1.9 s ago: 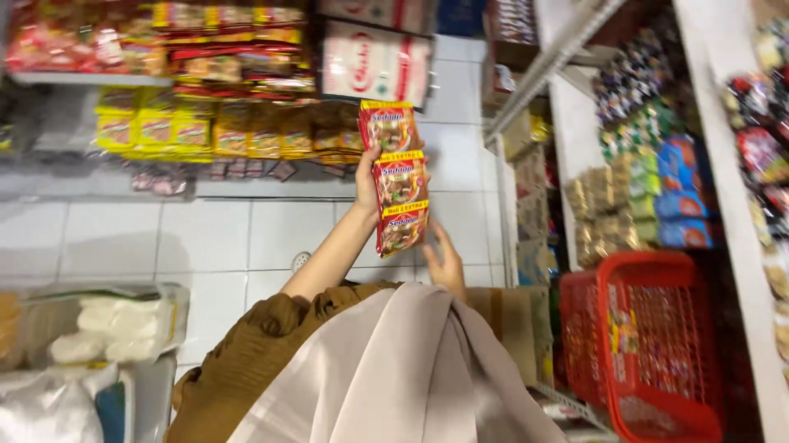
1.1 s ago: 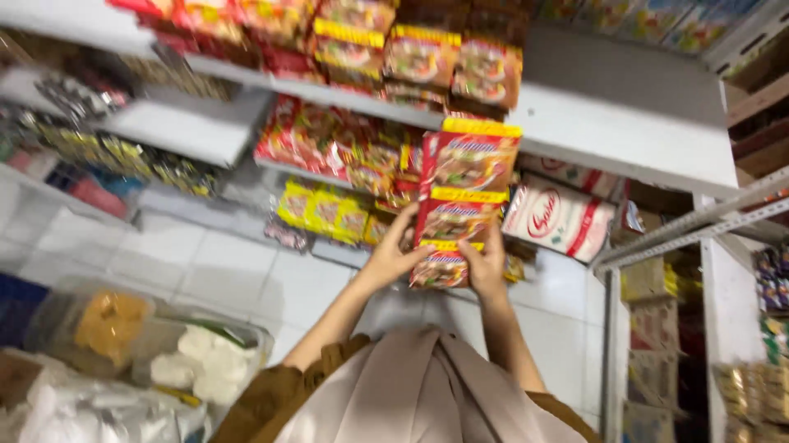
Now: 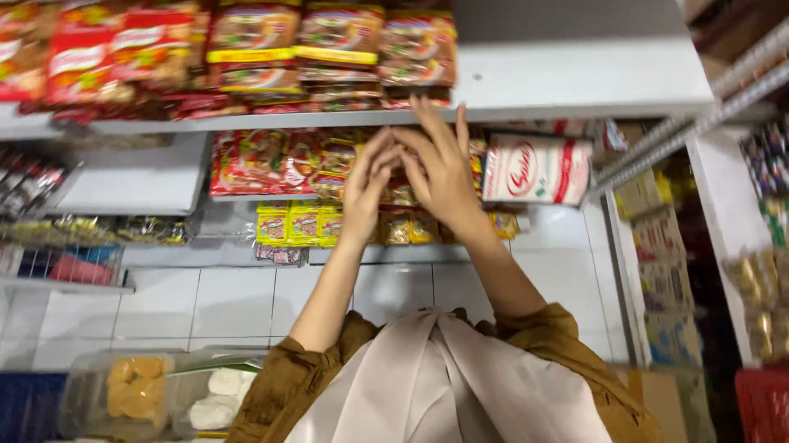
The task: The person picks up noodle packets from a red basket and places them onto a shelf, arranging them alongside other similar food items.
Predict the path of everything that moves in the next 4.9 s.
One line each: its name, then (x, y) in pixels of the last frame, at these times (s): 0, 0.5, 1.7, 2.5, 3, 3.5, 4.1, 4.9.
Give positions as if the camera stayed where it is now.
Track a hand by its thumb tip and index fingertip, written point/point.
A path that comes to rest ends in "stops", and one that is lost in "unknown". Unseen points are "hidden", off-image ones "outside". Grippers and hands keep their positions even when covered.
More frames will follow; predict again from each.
red and yellow Sedaap packet strip: outside outside outside outside outside outside (784, 352) (615, 221)
left hand: (390, 168)/(383, 129) (594, 314)/(613, 296) outside (786, 442)/outside outside outside outside (581, 247)/(572, 192)
right hand: (408, 154)/(405, 131) (610, 322)/(627, 303) outside outside outside outside outside (586, 259)/(626, 231)

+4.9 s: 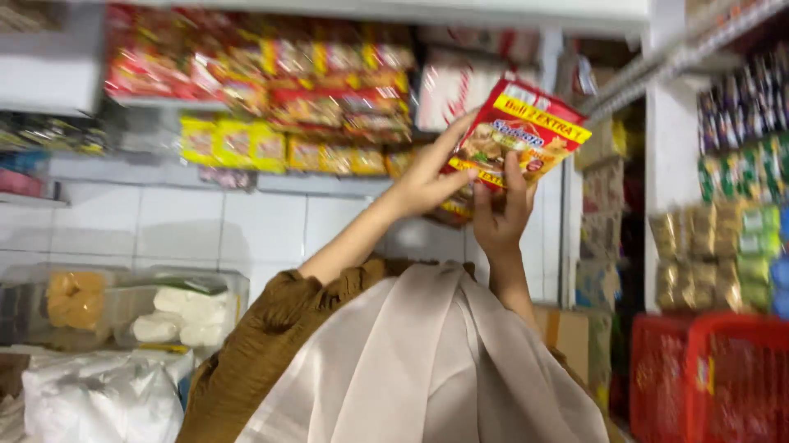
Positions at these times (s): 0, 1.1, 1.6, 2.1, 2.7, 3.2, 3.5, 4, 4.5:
red and yellow Sedaap packet strip: (508, 148) outside outside stops
red and yellow Sedaap packet strip: (702, 377) (702, 377) (702, 377) (702, 377) (702, 377) (702, 377) (702, 377) (685, 375) (714, 384)
left hand: (470, 173)/(468, 113) outside (375, 88)/(384, 62) (596, 297)/(620, 298) (656, 392)/(679, 400) (688, 380)/(717, 386) (654, 362)/(668, 367) (641, 361)/(650, 368) (672, 370)/(686, 370)
right hand: (479, 188)/(515, 159) outside (403, 107)/(416, 72) (607, 301)/(619, 289) (648, 404)/(658, 404) (699, 410)/(701, 410) (670, 368)/(675, 367) (663, 349)/(669, 354) (725, 392)/(710, 384)

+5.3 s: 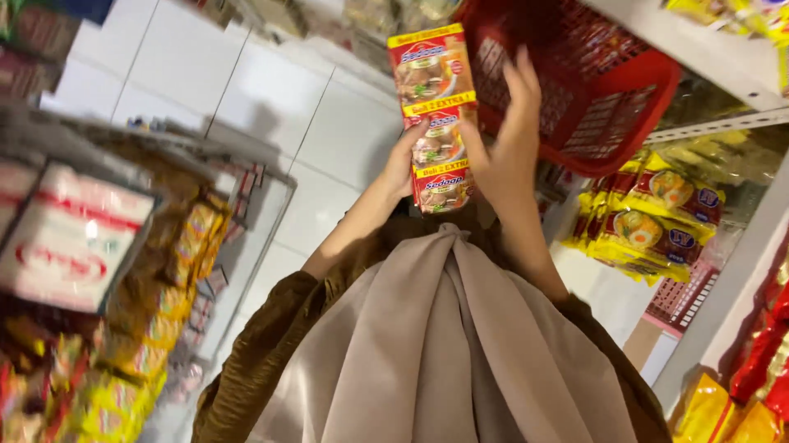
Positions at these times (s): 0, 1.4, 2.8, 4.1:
red and yellow Sedaap packet strip: (436, 121) outside hidden hidden
left hand: (423, 121)/(451, 118) outside (130, 351)/(130, 338) (426, 40)/outside
right hand: (453, 125)/(493, 74) outside (122, 320)/(103, 306) outside

